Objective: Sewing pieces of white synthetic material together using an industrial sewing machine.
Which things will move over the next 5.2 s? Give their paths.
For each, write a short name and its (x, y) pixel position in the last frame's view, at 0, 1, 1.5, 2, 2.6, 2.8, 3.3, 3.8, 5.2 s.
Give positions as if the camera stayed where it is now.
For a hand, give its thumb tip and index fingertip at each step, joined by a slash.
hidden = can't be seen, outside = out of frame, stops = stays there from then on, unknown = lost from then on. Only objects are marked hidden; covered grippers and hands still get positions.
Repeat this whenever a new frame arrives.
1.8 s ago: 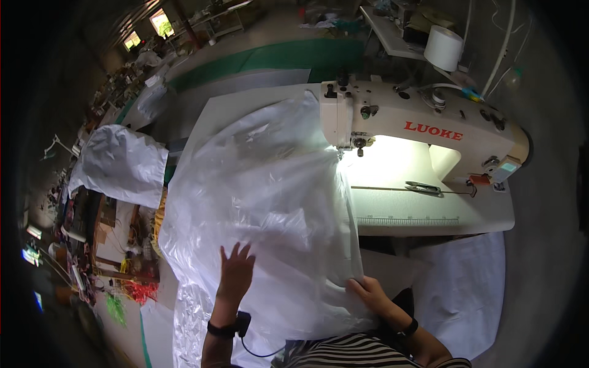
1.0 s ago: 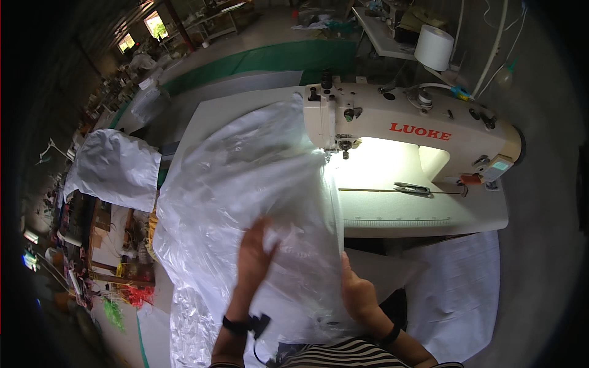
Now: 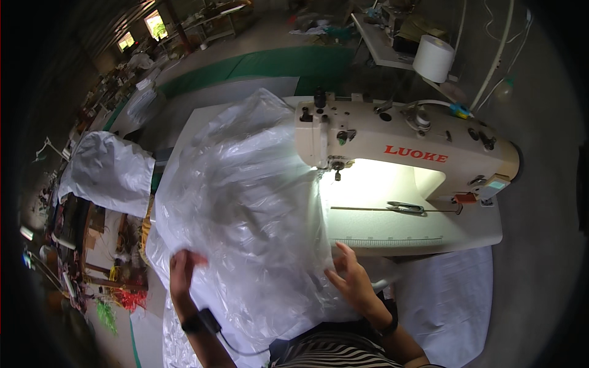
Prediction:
large white sack with clear plastic liner: (247, 216) (239, 229) (240, 235) (241, 230) (241, 215) (238, 205) (240, 213) (241, 218) (243, 222)
left hand: (185, 254)/(197, 257) (172, 292)/(168, 292) (302, 299)/(298, 294) (319, 318)/(322, 312) (242, 197)/(236, 179) (240, 175)/(237, 159) (236, 229)/(230, 210) (273, 272)/(273, 255) (345, 307)/(342, 303)
right hand: (329, 268)/(337, 246) (323, 314)/(320, 315) (329, 299)/(327, 295) (331, 286)/(336, 263) (322, 266)/(322, 239) (321, 236)/(322, 211) (330, 298)/(327, 279) (340, 297)/(353, 273) (354, 290)/(354, 277)

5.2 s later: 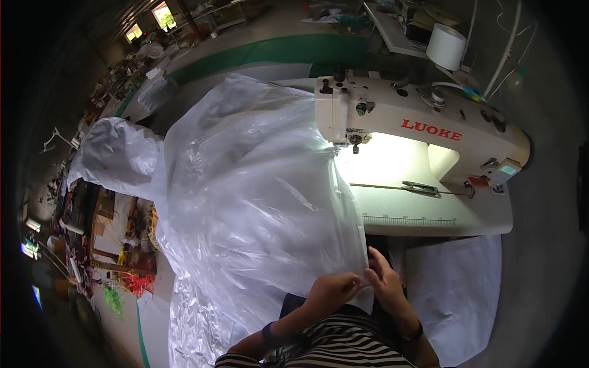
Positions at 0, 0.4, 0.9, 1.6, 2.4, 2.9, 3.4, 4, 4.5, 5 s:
large white sack with clear plastic liner: (258, 198) (257, 197) (258, 196) (245, 180) (238, 175) stops
left hand: (358, 287)/(355, 283) (297, 300)/(299, 308) (225, 272)/(238, 259) (162, 227)/(166, 220) (269, 242)/(275, 229) (317, 224)/(321, 211) (337, 246)/(337, 241) (308, 232)/(313, 216) (333, 200)/(329, 197) (334, 197)/(333, 194)
right hand: (367, 269)/(367, 257) (359, 265)/(373, 239) (363, 269)/(369, 244) (336, 241)/(342, 217) (340, 214)/(344, 195) (346, 219)/(347, 202) (339, 212)/(349, 198) (350, 217)/(352, 200) (346, 213)/(353, 205) (348, 212)/(355, 198)

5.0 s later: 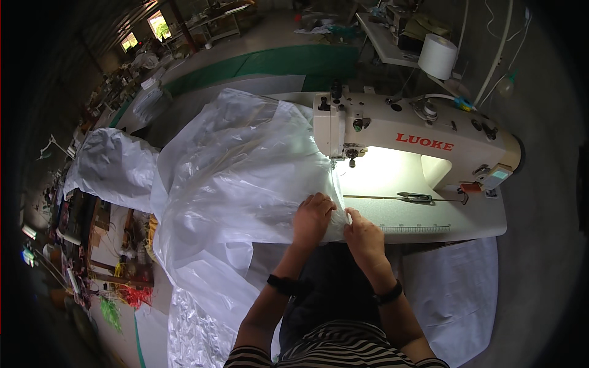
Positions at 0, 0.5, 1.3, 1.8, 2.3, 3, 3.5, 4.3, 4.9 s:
large white sack with clear plastic liner: (237, 186) (237, 187) (236, 187) (237, 183) (237, 180) (229, 180) (224, 178) (218, 178) (209, 182)
metal thread snips: (415, 198) (415, 198) (415, 198) (415, 198) (415, 198) (415, 198) (415, 198) (417, 200) (375, 203)
left hand: (331, 209)/(331, 206) (336, 214)/(336, 206) (336, 214)/(335, 205) (317, 240)/(328, 224) (304, 202)/(317, 191) (306, 183)/(317, 173) (304, 173)/(317, 163) (289, 171)/(291, 157) (272, 189)/(274, 173)
right hand: (345, 222)/(351, 209) (345, 228)/(349, 212) (348, 226)/(347, 214) (344, 230)/(343, 220) (332, 213)/(335, 200) (332, 192)/(335, 187) (353, 200)/(349, 191) (414, 202)/(419, 195) (373, 206)/(380, 203)

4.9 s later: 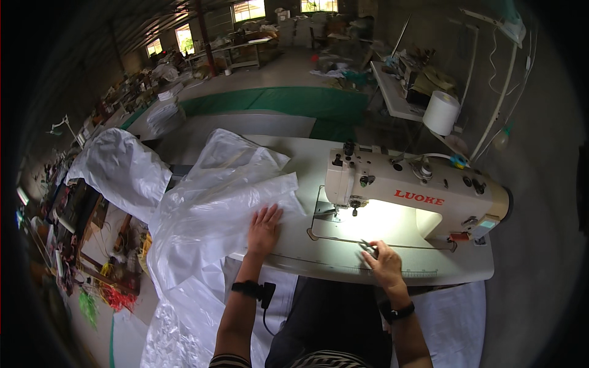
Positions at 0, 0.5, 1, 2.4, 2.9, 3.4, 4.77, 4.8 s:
large white sack with clear plastic liner: (219, 210) (214, 210) (209, 221) (196, 277) (208, 272) (210, 269) (196, 234) (195, 233)
metal thread snips: (370, 248) (327, 216) (380, 245) stops
left hand: (277, 226)/(280, 211) (272, 244)/(276, 227) (275, 252)/(281, 235) (168, 317)/(162, 312) (192, 289)/(175, 284) (180, 284)/(175, 282) (155, 249)/(152, 246) (150, 248)/(147, 245)
right hand: (368, 251)/(375, 249) (322, 232)/(328, 225) (325, 253)/(325, 222) (296, 2)/(296, 5) (286, 11)/(291, 13) (288, 17)/(293, 18) (291, 38)/(293, 40) (291, 38)/(293, 41)

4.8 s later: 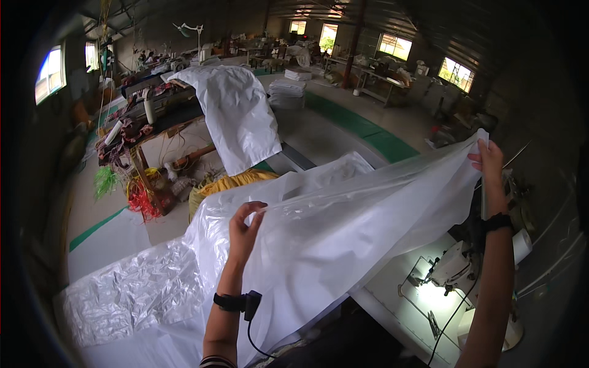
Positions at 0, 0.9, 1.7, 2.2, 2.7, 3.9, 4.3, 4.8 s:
large white sack with clear plastic liner: (327, 235) (301, 248) (292, 260) (303, 259) (319, 254) (341, 158) (338, 247) (345, 265)
left hand: (264, 214)/(262, 209) (226, 213)/(228, 218) (256, 255)/(255, 252) (305, 312)/(302, 310) (340, 295)/(317, 274) (245, 288)/(249, 282) (327, 350)/(348, 340) outside/(352, 364)
right hand: (480, 139)/(477, 139) (478, 131)/(476, 132) (480, 131)/(477, 133) (478, 126)/(476, 127) (486, 124)/(485, 124) (473, 138)/(470, 137) (408, 310)/(420, 307) (368, 345)/(380, 338)

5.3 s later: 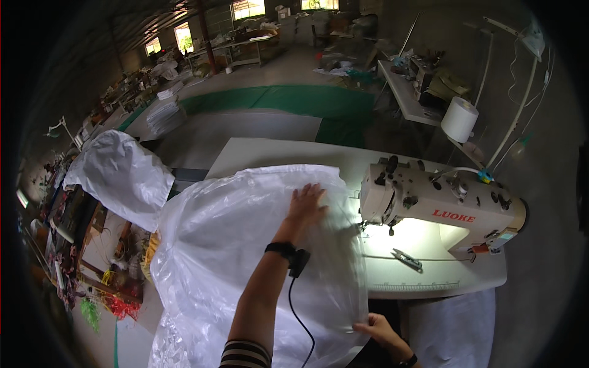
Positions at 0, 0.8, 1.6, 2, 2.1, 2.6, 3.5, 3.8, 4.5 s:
large white sack with clear plastic liner: (262, 262) (281, 258) (276, 272) (276, 270) (276, 268) (271, 278) stops
white woven fabric panel: (451, 329) (451, 329) (451, 329) (451, 329) (451, 329) (451, 329) (480, 337) (482, 338) (490, 335)
left hand: (329, 205)/(326, 187) (330, 204)/(328, 184) (331, 216)/(323, 192) (331, 214)/(325, 189) (329, 212)/(324, 188) (351, 278)/(357, 276) (425, 324)/(416, 326) (428, 319)/(423, 323) (431, 341)/(439, 327)
right hand: (354, 327)/(353, 324) (351, 319)/(352, 319) (342, 311)/(341, 310) (339, 314)/(341, 312) (338, 313)/(339, 310) (425, 303)/(428, 293) (428, 333)/(435, 328) (431, 337)/(433, 336) (440, 338)/(442, 347)

